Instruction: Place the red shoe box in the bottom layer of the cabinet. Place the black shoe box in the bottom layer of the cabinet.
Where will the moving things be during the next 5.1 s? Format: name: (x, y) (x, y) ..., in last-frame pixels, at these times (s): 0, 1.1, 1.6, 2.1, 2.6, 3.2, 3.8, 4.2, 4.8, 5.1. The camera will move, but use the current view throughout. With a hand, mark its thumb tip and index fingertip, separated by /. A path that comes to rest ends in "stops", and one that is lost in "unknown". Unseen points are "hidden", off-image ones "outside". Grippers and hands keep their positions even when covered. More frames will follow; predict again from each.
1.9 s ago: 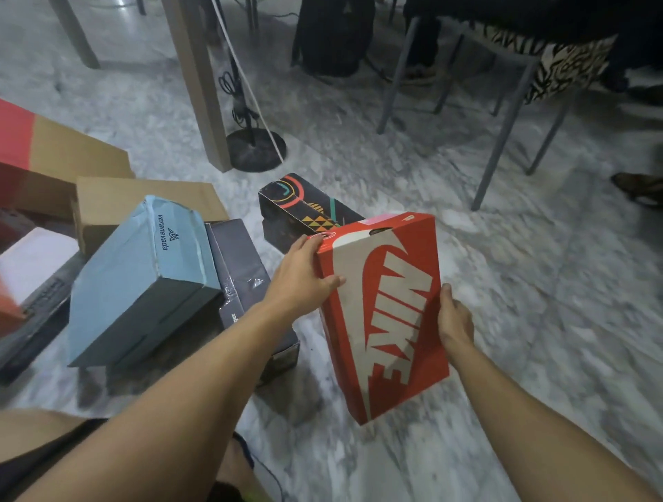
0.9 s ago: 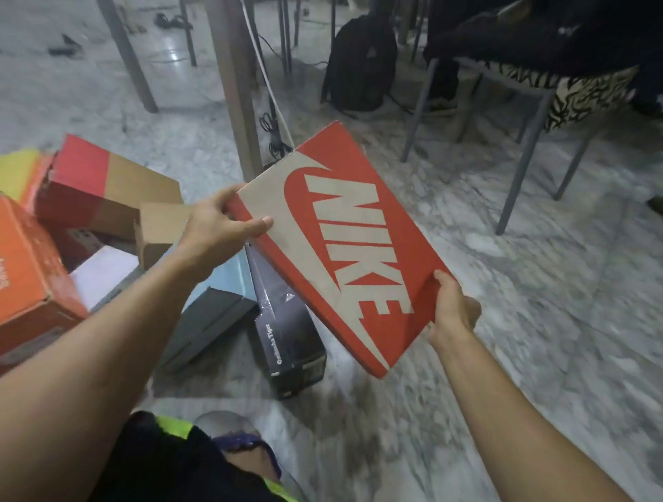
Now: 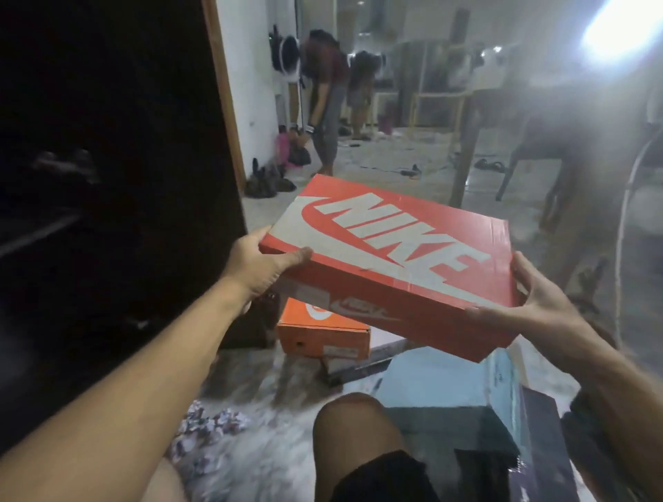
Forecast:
red Nike shoe box: (394, 264) (126, 363) (52, 404) (9, 408) outside outside (23, 376) stops
black Foamies shoe box with colorful print: (649, 449) (649, 449) (649, 449) (649, 449) (649, 449) (649, 449) (649, 449) (649, 449) (655, 468) (662, 464)
left hand: (312, 248)/(295, 233) (56, 401)/outside outside outside outside (9, 430)/(5, 399) (257, 331)/(246, 321) (425, 358)/(408, 339) (575, 416)/(558, 400) (612, 420)/(604, 405)
right hand: (469, 317)/(478, 254) (179, 348)/(185, 327) (117, 380)/(113, 355) (97, 360)/(92, 363) (87, 369)/(62, 346) (92, 355)/(82, 343) (295, 320)/(287, 306) (452, 362)/(449, 344) (637, 470)/(656, 467) outside

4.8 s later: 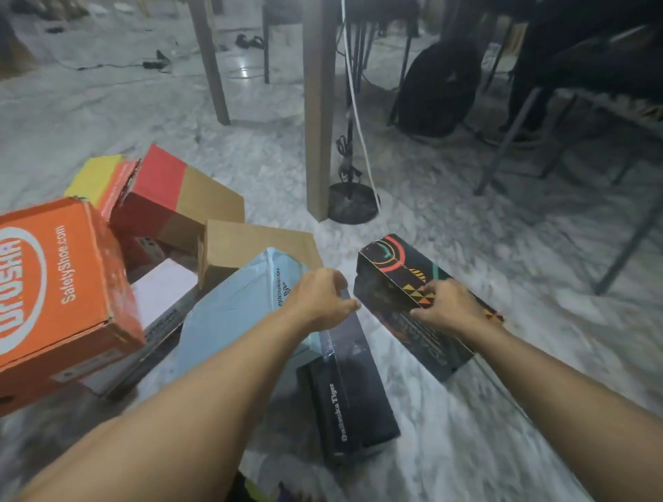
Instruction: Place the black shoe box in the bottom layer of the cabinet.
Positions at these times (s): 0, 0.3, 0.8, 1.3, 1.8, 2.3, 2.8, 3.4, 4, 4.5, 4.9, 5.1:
black Foamies shoe box with colorful print: (420, 302) (425, 292) (427, 290) (434, 279) (424, 234) (391, 216) (239, 153) hidden hidden hidden hidden hidden
left hand: (358, 300)/(345, 288) (387, 282)/(380, 269) (377, 274)/(374, 265) (367, 264)/(363, 227) (374, 242)/(359, 211) (329, 252)/(317, 204) (197, 204)/(152, 155) outside unknown
right hand: (409, 314)/(420, 300) (432, 334)/(465, 310) (448, 343)/(470, 308) (485, 283)/(524, 290) (457, 254)/(497, 226) (424, 261)/(450, 203) (311, 199)/(360, 122) outside unknown

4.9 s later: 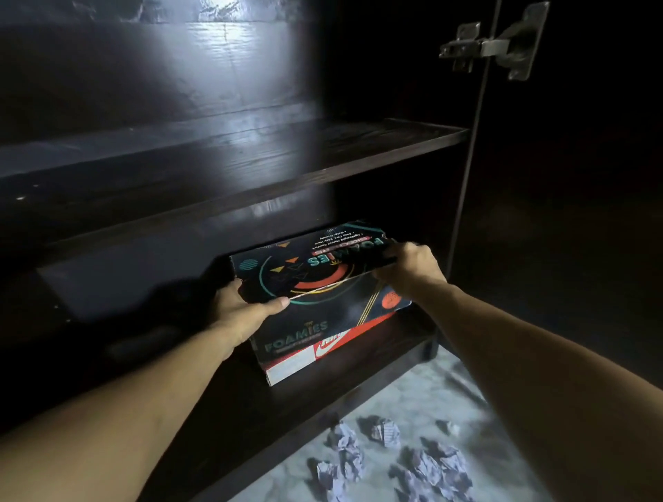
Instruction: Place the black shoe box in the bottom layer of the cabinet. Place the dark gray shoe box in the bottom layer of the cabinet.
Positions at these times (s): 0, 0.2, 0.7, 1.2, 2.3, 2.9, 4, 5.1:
black Foamies shoe box with colorful print: (319, 288) (311, 277) (310, 273) (306, 286) stops
left hand: (287, 303)/(247, 282) (295, 290)/(244, 276) (295, 284)/(252, 261) outside/(610, 378) unknown
right hand: (377, 272)/(381, 258) (379, 259)/(379, 251) (383, 274)/(380, 258) outside unknown

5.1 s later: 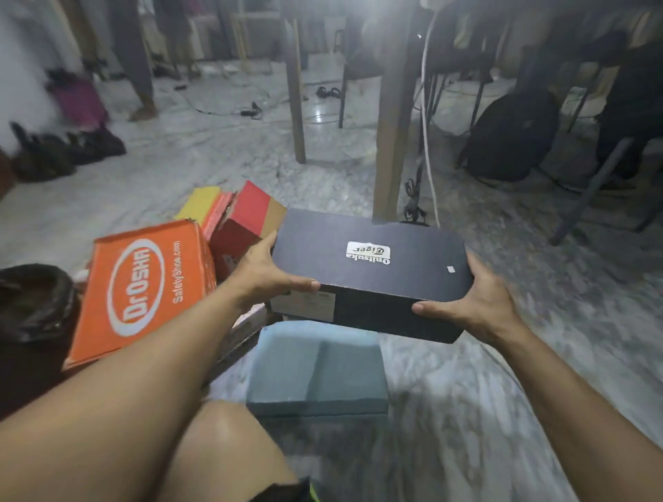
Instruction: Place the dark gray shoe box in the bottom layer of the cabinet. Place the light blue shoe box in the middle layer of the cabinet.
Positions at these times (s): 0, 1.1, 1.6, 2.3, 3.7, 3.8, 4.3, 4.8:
left hand: (318, 286)/(302, 237) outside unknown
right hand: (414, 312)/(441, 261) outside outside outside (131, 337)/(136, 309) (206, 331)/(209, 307) (357, 348)/(369, 330) (369, 365)/(368, 362)

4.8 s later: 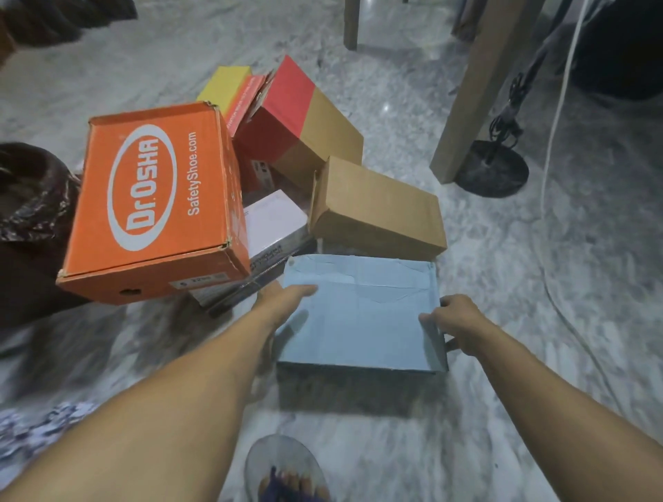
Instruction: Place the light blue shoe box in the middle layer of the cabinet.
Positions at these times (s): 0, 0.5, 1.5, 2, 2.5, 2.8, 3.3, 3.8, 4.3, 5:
light blue Veranevada shoe box: (359, 316) (363, 311) (354, 346) (42, 435) hidden hidden hidden hidden hidden hidden
left hand: (319, 281)/(299, 289) (291, 266)/(284, 271) (264, 297)/(260, 301) outside unknown
right hand: (426, 321)/(425, 317) (436, 285)/(427, 287) (421, 322)/(425, 319) (225, 325)/(293, 264) unknown

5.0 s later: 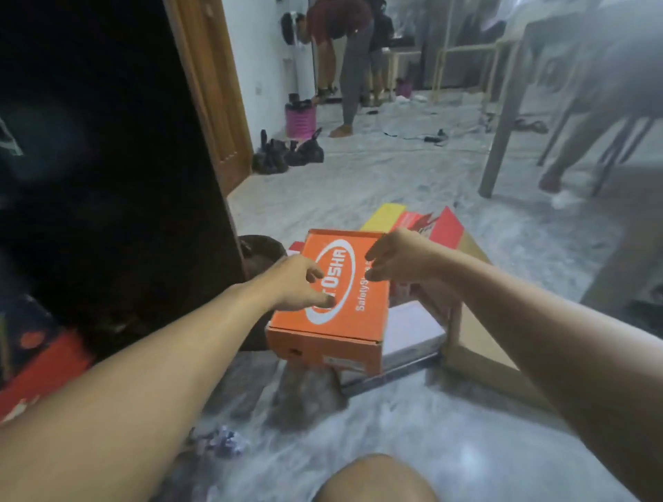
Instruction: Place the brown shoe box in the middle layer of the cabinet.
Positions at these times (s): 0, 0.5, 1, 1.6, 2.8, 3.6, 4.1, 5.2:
plain brown cardboard shoe box: (492, 357) (492, 357) (520, 354) (532, 386) (477, 283) (190, 245) (87, 224) outside
left hand: (339, 303)/(323, 276) (468, 339)/(449, 320) (487, 334)/(478, 328) (492, 329)/(467, 342) (398, 306)/(364, 239) outside outside outside
right hand: (364, 276)/(365, 264) (534, 344)/(541, 336) (566, 373)/(592, 362) (601, 362)/(610, 376) (566, 329)/(589, 225) (306, 182)/(321, 176) (169, 161)/(214, 145) outside

